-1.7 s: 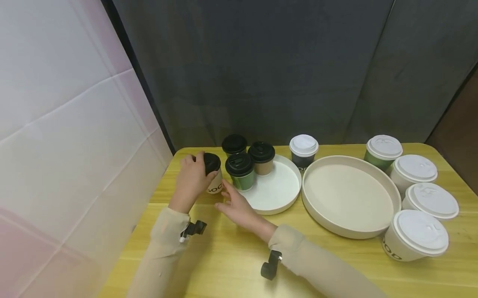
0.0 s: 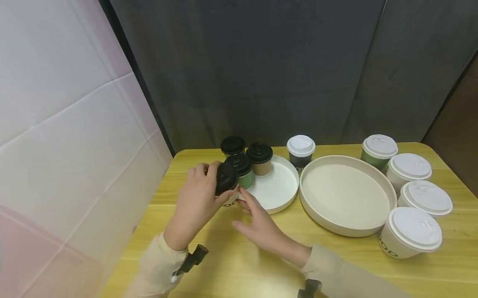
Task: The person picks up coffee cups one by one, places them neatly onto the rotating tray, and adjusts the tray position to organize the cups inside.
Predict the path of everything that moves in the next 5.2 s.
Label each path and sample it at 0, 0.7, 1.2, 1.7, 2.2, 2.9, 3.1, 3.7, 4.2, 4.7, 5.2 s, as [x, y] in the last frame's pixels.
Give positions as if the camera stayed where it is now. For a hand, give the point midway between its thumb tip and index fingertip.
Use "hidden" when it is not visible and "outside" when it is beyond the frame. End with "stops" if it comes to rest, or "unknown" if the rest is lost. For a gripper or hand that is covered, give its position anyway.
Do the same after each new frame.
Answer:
white paper cup with black lid: [227, 184] [246, 183] [255, 184] [256, 186] stops
left hand: [215, 180] [235, 178] [243, 178] [245, 180] [246, 182] [245, 183] [245, 183] [245, 181] [259, 189] [272, 204] [273, 214]
right hand: [227, 202] [244, 200] [253, 198] [254, 199] [254, 199] [255, 201] [256, 201] [260, 198] [270, 193] [277, 199] [279, 206]

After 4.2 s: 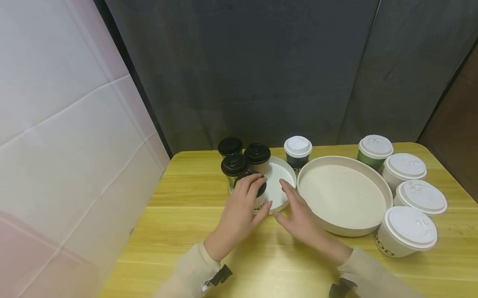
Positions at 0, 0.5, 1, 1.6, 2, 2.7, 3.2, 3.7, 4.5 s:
white paper cup with black lid: [254, 191] [254, 191] [254, 191] [254, 191] [254, 191] [243, 189] [240, 186] [237, 181] [236, 179]
left hand: [257, 190] [270, 205] [271, 215] [270, 220] [268, 221] [258, 223] [250, 222] [242, 218] [238, 215]
right hand: [267, 194] [275, 200] [277, 207] unknown

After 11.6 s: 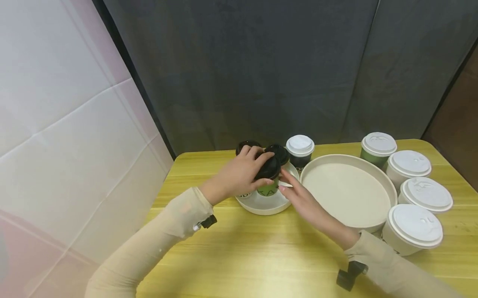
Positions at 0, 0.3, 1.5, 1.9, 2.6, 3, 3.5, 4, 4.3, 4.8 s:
green paper cup with black lid: [267, 175] [268, 181] [267, 189] stops
left hand: [263, 167] [264, 174] [264, 183] [262, 183] [262, 183] [264, 181] [266, 182] [272, 195] [276, 208] [285, 229]
right hand: [270, 176] [270, 182] [269, 189] [268, 190] [270, 190] [272, 190] [278, 190] [286, 197] [293, 205] [301, 218]

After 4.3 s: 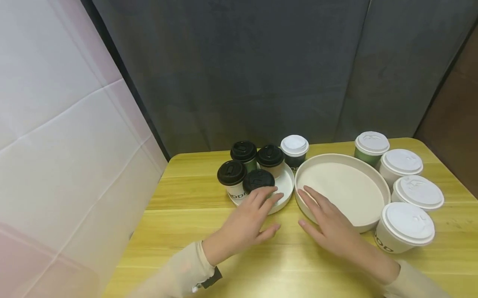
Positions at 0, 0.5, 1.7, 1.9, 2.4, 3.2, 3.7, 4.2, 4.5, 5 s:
white paper cup with white lid: [404, 228] [404, 228] [404, 228] [404, 228] [400, 227] [402, 224] [382, 206] [350, 189] [334, 181] [319, 178]
left hand: [270, 208] [280, 229] [356, 240] [362, 241] [367, 245] [368, 246] [350, 233] [326, 215] [313, 205] [300, 198]
right hand: [288, 205] [296, 218] [377, 212] [386, 212] [388, 220] [390, 215] [367, 200] [337, 186] [321, 178] [307, 174]

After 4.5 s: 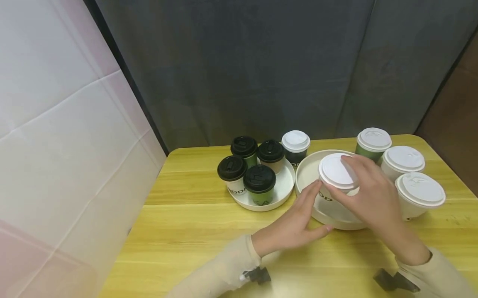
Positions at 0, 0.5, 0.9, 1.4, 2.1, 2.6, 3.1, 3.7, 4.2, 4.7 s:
white paper cup with white lid: [337, 177] [321, 174] [318, 179] [317, 183] [315, 183] [315, 184] [316, 183] [316, 183] [316, 183] [311, 175]
left hand: [315, 202] [302, 194] [299, 197] [298, 200] [296, 201] [295, 200] [302, 205] [324, 237] [322, 236] [311, 229]
right hand: [323, 174] [309, 170] [305, 173] [303, 176] [302, 177] [303, 177] [324, 185] [343, 215] [344, 220] [341, 221]

